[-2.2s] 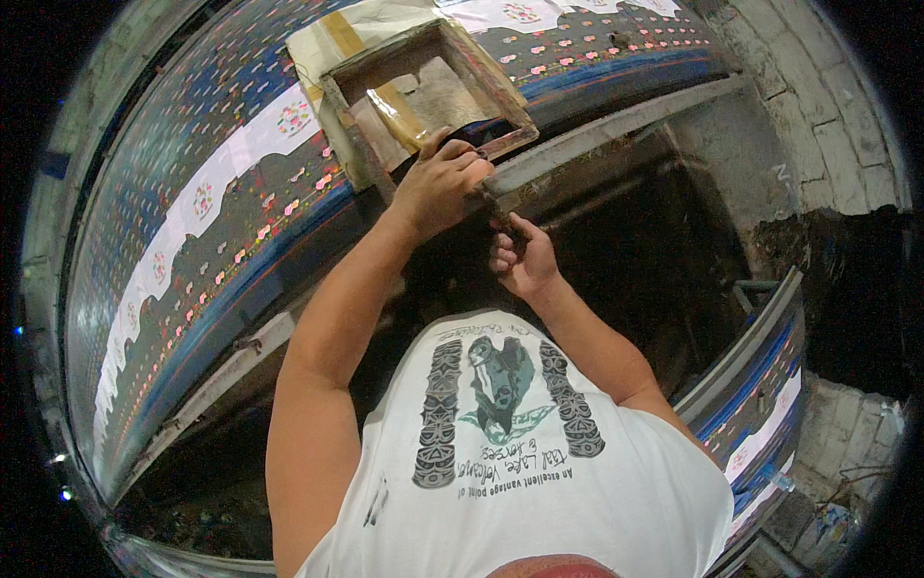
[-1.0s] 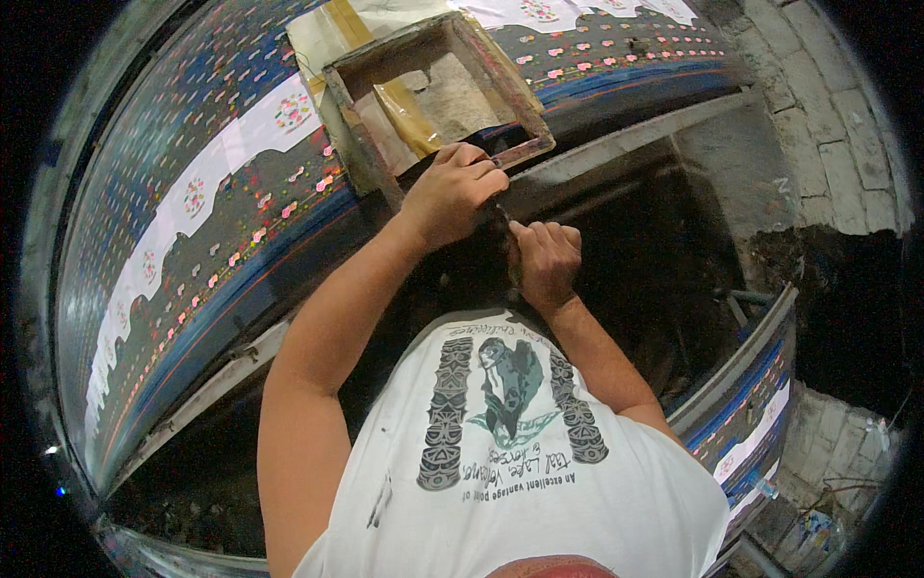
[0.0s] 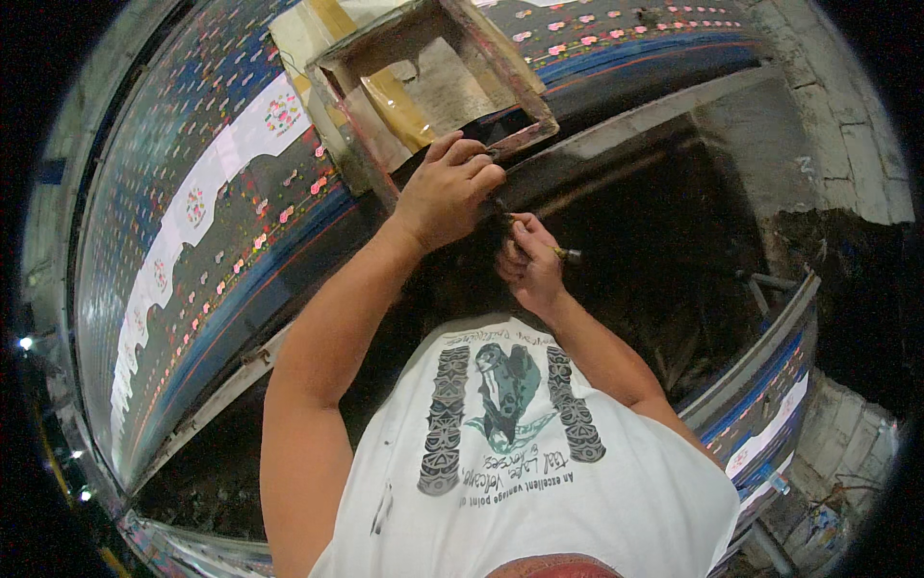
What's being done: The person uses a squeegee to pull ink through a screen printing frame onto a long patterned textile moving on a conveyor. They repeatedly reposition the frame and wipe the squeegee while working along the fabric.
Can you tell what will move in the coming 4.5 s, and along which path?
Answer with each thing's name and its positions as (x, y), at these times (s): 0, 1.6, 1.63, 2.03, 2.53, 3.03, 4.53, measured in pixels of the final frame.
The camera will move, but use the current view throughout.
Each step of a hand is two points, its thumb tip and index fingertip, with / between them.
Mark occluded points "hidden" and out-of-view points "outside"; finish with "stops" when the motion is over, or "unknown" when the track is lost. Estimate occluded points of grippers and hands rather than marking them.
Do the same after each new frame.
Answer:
wooden screen printing frame with taped paper: (422, 81) (370, 101) (373, 96) (376, 99) (352, 35) outside (572, 25)
Y-shaped socket wrench with yellow tape: (537, 240) (473, 210) (485, 202) (605, 79) (576, 40) (682, 34) (698, 89)
small metal stop clamp: (645, 20) (645, 20) (645, 20) (645, 20) (593, 1) hidden (693, 65)
left hand: (486, 195)/(495, 179) (341, 193)/(311, 179) (338, 196)/(309, 183) (340, 205)/(316, 210) (288, 142)/(278, 145) (490, 48)/(456, 41) (564, 85)/(517, 65)
right hand: (514, 223)/(507, 220) (459, 212)/(464, 205) (467, 206)/(471, 197) (606, 78)/(588, 62) (585, 50)/(580, 44) (666, 33)/(673, 27) (677, 83)/(680, 72)

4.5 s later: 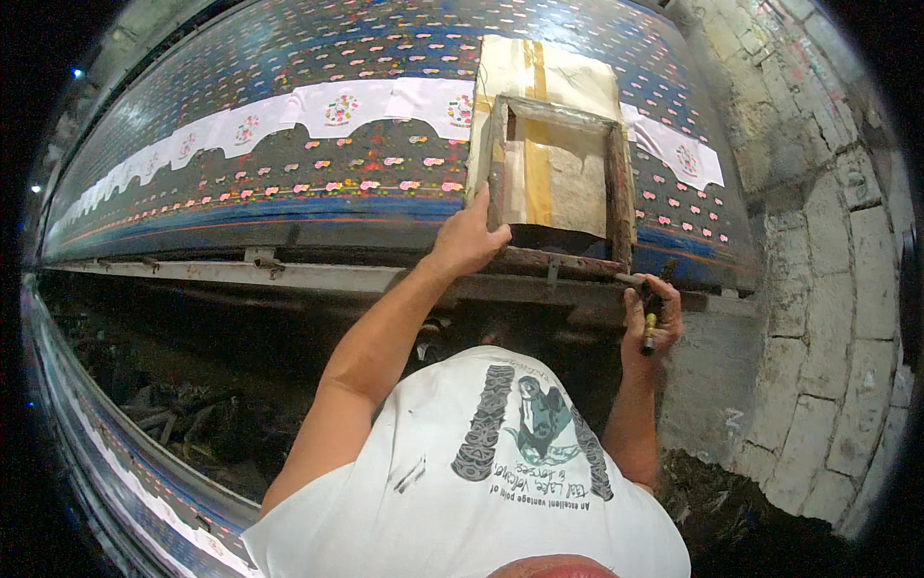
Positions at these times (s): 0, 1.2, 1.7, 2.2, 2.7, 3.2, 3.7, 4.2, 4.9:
Y-shaped socket wrench with yellow tape: (653, 311) (564, 307) (564, 301) (576, 290) (564, 310) (595, 366) (570, 336) (583, 325) (570, 344)
small metal stop clamp: (632, 282) (558, 281) (556, 274) (557, 267) (556, 269) (555, 271) (554, 274) (554, 274) hidden
left hand: (505, 228)/(478, 182) (488, 228)/(494, 202) (525, 261)/(541, 238) (531, 272)/(559, 249) (546, 289)/(579, 256) (535, 273)/(575, 246) (562, 240)/(570, 156) outside/(485, 548) (539, 338)/(586, 306)
right hand: (630, 290)/(644, 280) (558, 292)/(563, 276) (562, 292)/(566, 272) (565, 286)/(569, 265) (558, 291)/(573, 267) (589, 336)/(594, 326) (562, 302)/(560, 313) (574, 315)/(566, 314) (563, 325)/(584, 307)

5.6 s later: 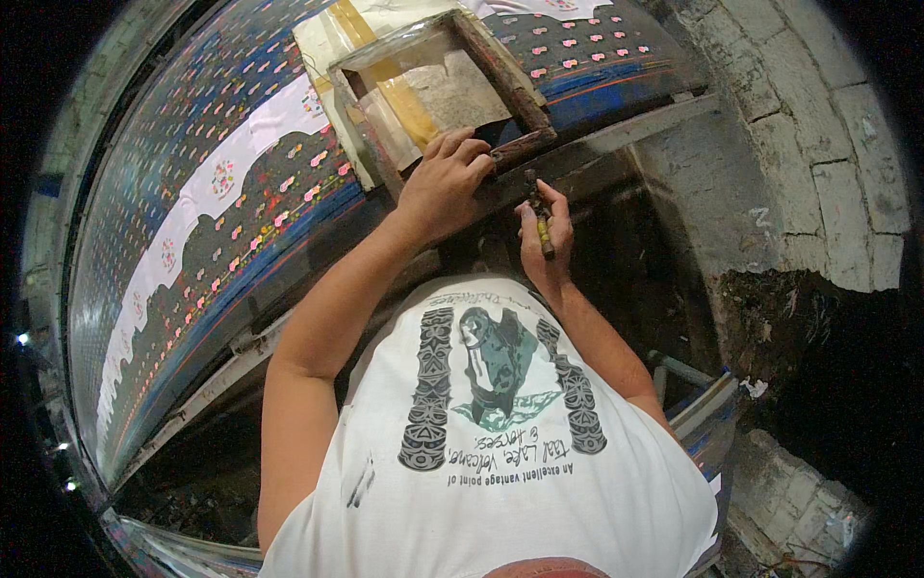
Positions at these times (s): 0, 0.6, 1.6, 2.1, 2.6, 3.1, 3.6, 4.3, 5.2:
wooden screen printing frame with taped paper: (426, 92) (426, 92) (426, 92) (426, 92) (426, 92) (426, 92) (426, 92) (417, 87) outside
Y-shaped socket wrench with yellow tape: (540, 220) (528, 246) (522, 230) (535, 242) (533, 232) (550, 238) (540, 243) (603, 228) (547, 7)
left hand: (477, 192)/(491, 164) (480, 186)/(497, 166) (484, 191)/(499, 169) (484, 183)/(498, 163) (483, 188)/(500, 162) (490, 198)/(503, 174) (483, 193)/(498, 169) (406, 146)/(367, 119) (291, 74)/(241, 81)
right hand: (524, 209)/(534, 185) (525, 230)/(525, 211) (529, 209)/(522, 221) (525, 232)/(528, 216) (519, 219)/(526, 204) (528, 218)/(526, 233) (523, 217)/(515, 227) (590, 200)/(592, 177) (522, 15)/(517, 2)

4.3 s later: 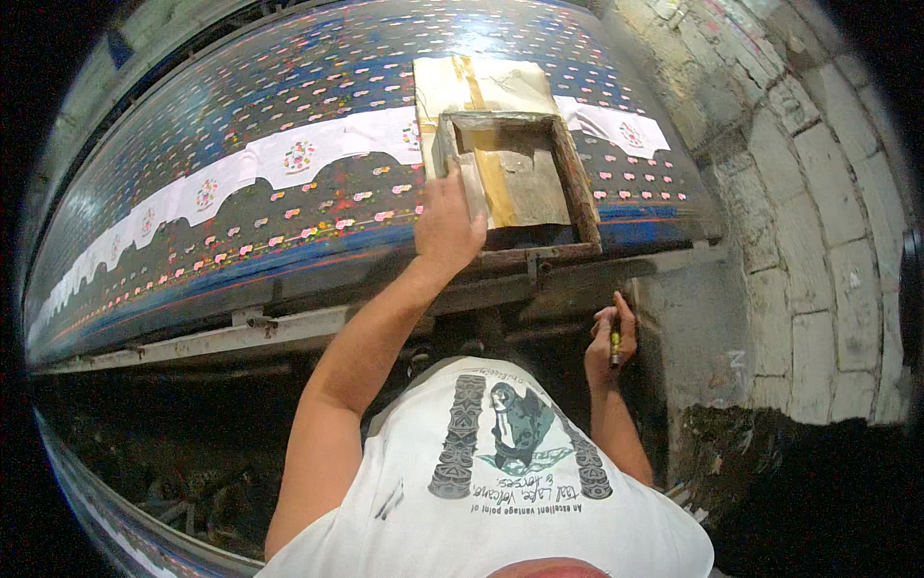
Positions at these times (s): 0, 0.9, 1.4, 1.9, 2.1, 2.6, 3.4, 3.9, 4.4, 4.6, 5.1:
wooden screen printing frame with taped paper: (505, 166) (524, 31) (795, 235) outside outside outside outside outside (613, 574) stops
Y-shaped socket wrench with yellow tape: (615, 335) (616, 135) (564, 99) (535, 83) (534, 81) (457, 59) outside outside outside outside outside
left hand: (478, 212)/(455, 175) (453, 104)/(410, 81) (728, 423)/(710, 469) (733, 555)/(730, 573) (739, 537)/(731, 545) (734, 532)/(730, 535) (743, 514)/(749, 517) (675, 512)/(686, 518) (662, 510)/(665, 519) (664, 506)/(668, 516) (666, 502)/(665, 515)
right hand: (608, 310)/(616, 291) (595, 135)/(593, 122) (544, 103)/(529, 94) (538, 78)/(525, 72) (536, 73)/(524, 67) (452, 62)/(422, 52) (596, 570)/outside (468, 569)/outside outside outside outside

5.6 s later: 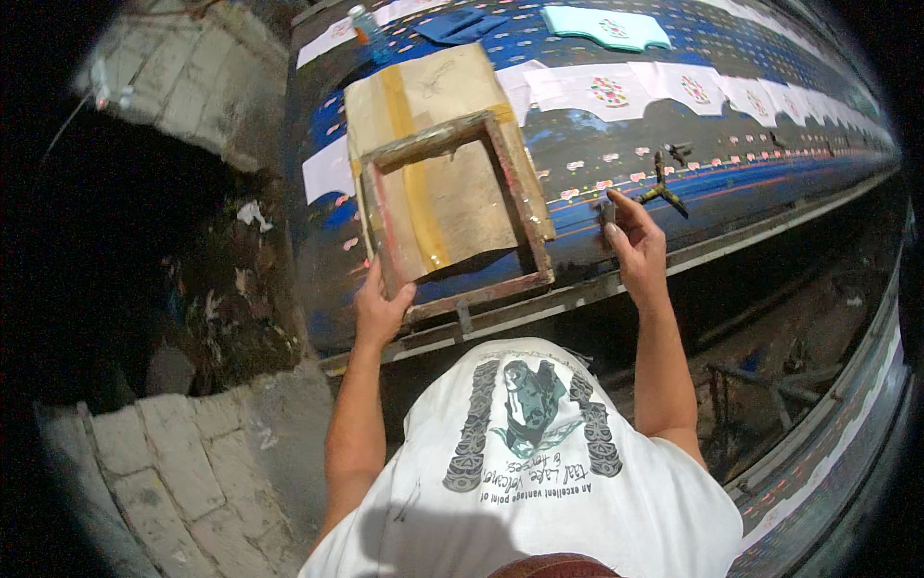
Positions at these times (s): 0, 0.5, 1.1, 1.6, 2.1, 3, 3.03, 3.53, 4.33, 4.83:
Y-shaped socket wrench with yellow tape: (661, 189) (661, 189) (661, 189) (661, 189) (661, 189) (661, 189) (661, 189) (661, 189) (652, 192) (572, 321)
small metal stop clamp: (606, 217) (543, 317) (509, 328) (506, 306) hidden hidden hidden hidden hidden hidden
left hand: (411, 283)/(387, 250) (429, 284)/(408, 266) (425, 277)/(398, 245) (420, 305)/(414, 281) (485, 314)/(514, 287) (498, 306)/(500, 292) (496, 305)/(498, 292) (485, 310)/(489, 293) (479, 319)/(490, 304) (482, 312)/(505, 295)
right hand: (607, 225)/(605, 197) (551, 316)/(562, 305) (522, 329)/(524, 308) (511, 313)/(510, 293) (505, 317)/(510, 299) (500, 320)/(508, 323) (501, 317)/(508, 321) (492, 316)/(504, 322) (652, 211)/(647, 183) (572, 310)/(575, 287)

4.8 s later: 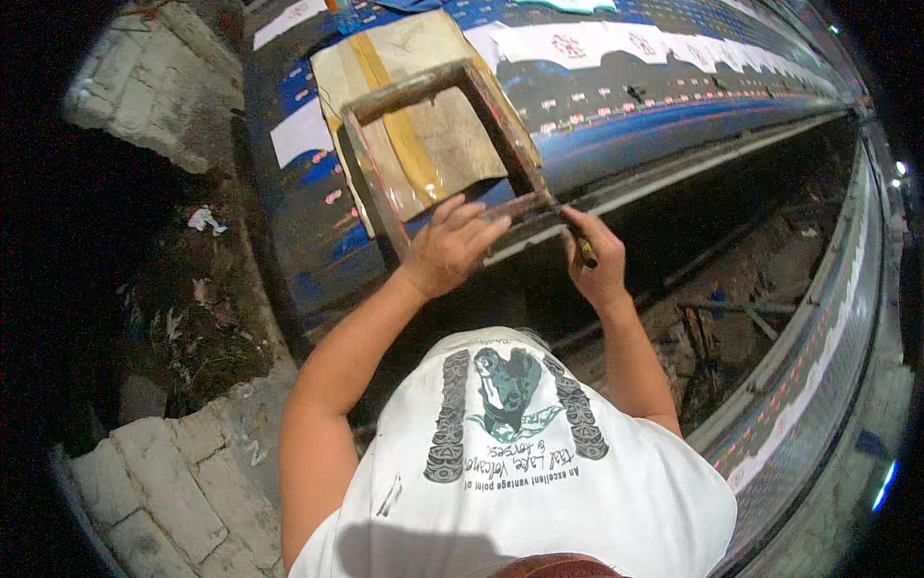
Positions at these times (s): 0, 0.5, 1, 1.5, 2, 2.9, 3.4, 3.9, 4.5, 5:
Y-shaped socket wrench with yellow tape: (575, 234) (516, 294) (507, 297) (505, 294) (518, 297) (551, 373) (565, 379) (647, 301) (695, 180) (654, 110)
left hand: (479, 248)/(503, 223) (489, 236)/(513, 218) (491, 237)/(508, 223) (486, 247)/(491, 239) (479, 252)/(487, 246) (481, 245)/(491, 229) (478, 236)/(475, 226) (465, 237)/(451, 220) (492, 260)/(461, 231) (380, 244)/(360, 245)
right hand: (567, 232)/(568, 207) (526, 294)/(519, 272) (512, 285)/(506, 266) (501, 285)/(505, 272) (494, 286)/(493, 284) (536, 356)/(536, 354) (551, 364)/(551, 362) (631, 286)/(628, 274) (682, 182)/(678, 156) (652, 121)/(649, 96)

